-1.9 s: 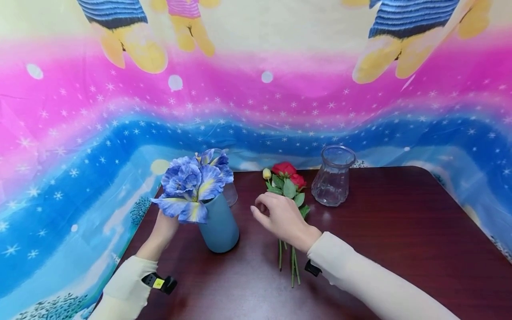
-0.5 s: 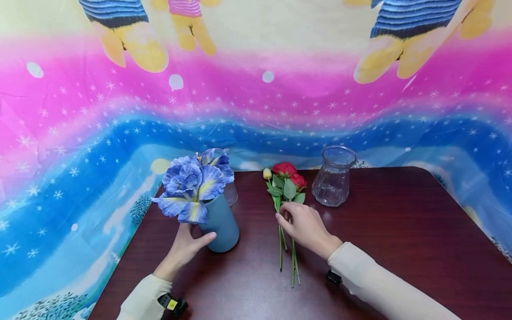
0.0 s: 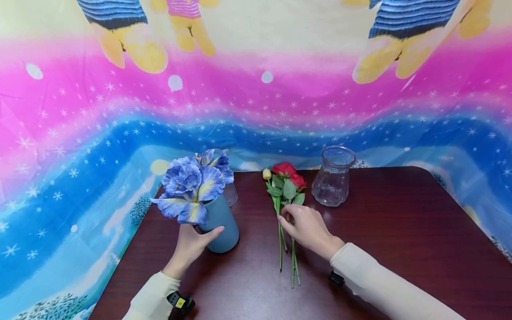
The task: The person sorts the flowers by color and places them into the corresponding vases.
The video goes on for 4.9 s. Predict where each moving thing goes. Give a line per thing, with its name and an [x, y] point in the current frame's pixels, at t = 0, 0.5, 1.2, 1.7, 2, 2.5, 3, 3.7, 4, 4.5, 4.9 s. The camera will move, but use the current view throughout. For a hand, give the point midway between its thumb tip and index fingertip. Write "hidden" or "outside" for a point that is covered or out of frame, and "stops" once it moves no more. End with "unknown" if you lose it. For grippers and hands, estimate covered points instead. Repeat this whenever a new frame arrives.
blue vase with blue irises: [213, 213] [210, 215] [189, 203] [183, 191] [184, 186] [186, 177] [188, 175] [187, 172] stops
left hand: [212, 213] [208, 212] [185, 202] [180, 191] [179, 185] [181, 175] [182, 170] [183, 168] [184, 168] [181, 175] [181, 185]
right hand: [283, 219] [289, 218] [299, 218] [304, 219] [310, 219] [315, 220] [316, 221] [315, 221] [314, 222] [315, 223] [310, 223]

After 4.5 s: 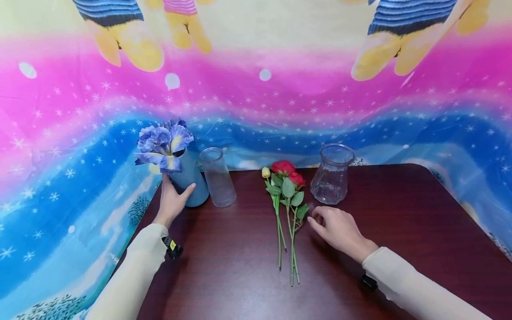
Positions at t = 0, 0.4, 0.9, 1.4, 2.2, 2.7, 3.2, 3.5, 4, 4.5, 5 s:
tall narrow clear glass vase: [218, 178] [218, 178] [218, 178] [218, 178] [218, 178] [218, 177] [217, 178] [218, 179] [223, 194] [223, 207] [222, 215]
left hand: [179, 174] [179, 184] [191, 191] [211, 184] [214, 165] [217, 164] [218, 165] [220, 168] [225, 181] [224, 196] [224, 204]
right hand: [314, 222] [310, 221] [303, 220] [297, 221] [291, 219] [286, 216] [286, 215] [285, 216] [285, 219] [281, 221] [281, 225]

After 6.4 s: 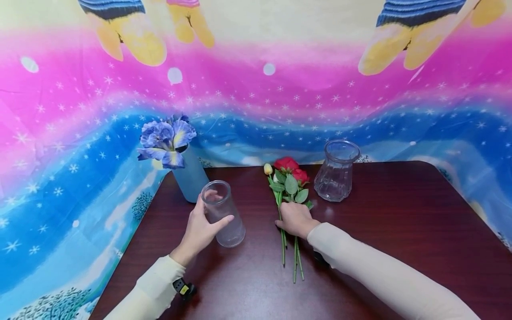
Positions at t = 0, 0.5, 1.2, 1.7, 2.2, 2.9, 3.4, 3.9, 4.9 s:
white tulip: [279, 204] [280, 204] [281, 205] [280, 207] [277, 207] [269, 197] [263, 185] [258, 175] [241, 139]
left hand: [226, 205] [218, 198] [205, 195] stops
right hand: [283, 223] [285, 221] [289, 219] [288, 216] [281, 214] [271, 206] [267, 198] [260, 190] [237, 163]

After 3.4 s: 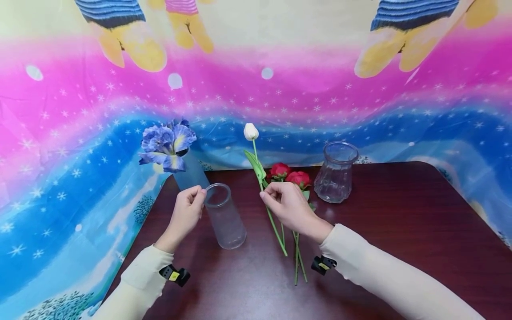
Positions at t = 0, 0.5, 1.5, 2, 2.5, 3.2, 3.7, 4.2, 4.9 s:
white tulip: [262, 187] [257, 177] [240, 142] [231, 124] [222, 150] [220, 173] [225, 177] stops
right hand: [266, 200] [259, 192] [236, 165] [225, 149] [223, 167] [220, 191] [221, 192] [234, 181] [264, 187]

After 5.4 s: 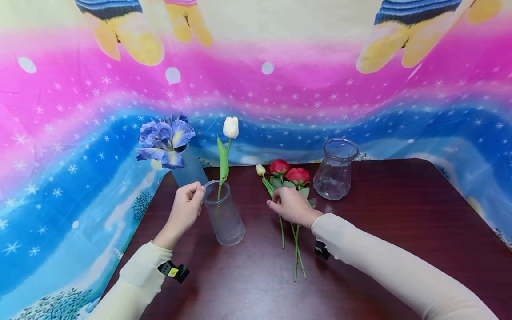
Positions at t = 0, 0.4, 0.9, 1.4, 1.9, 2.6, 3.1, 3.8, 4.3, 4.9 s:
yellow tulip: [272, 196] [272, 196] [272, 196] [276, 203] [275, 206] [273, 214] [266, 212] [262, 202] [267, 183] [267, 165]
right hand: [274, 206] [281, 214] [280, 214] [280, 214] [281, 216] [280, 221] [276, 219] [269, 215] [273, 204] [268, 192]

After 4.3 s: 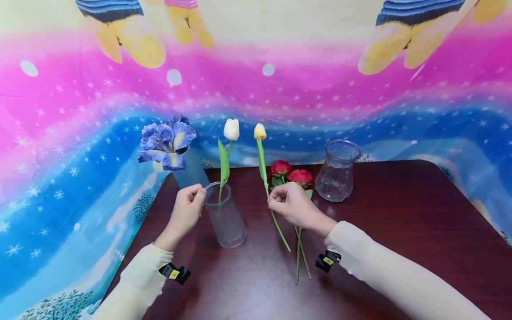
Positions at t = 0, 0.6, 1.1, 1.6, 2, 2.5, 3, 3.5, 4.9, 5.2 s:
yellow tulip: [266, 187] [263, 168] [256, 141] [245, 127] [230, 119] [216, 132] [201, 162] [205, 173] [215, 185] [215, 185]
right hand: [274, 206] [269, 194] [257, 178] [245, 169] [226, 163] [215, 169] [211, 190] [219, 199] [247, 195] [261, 197]

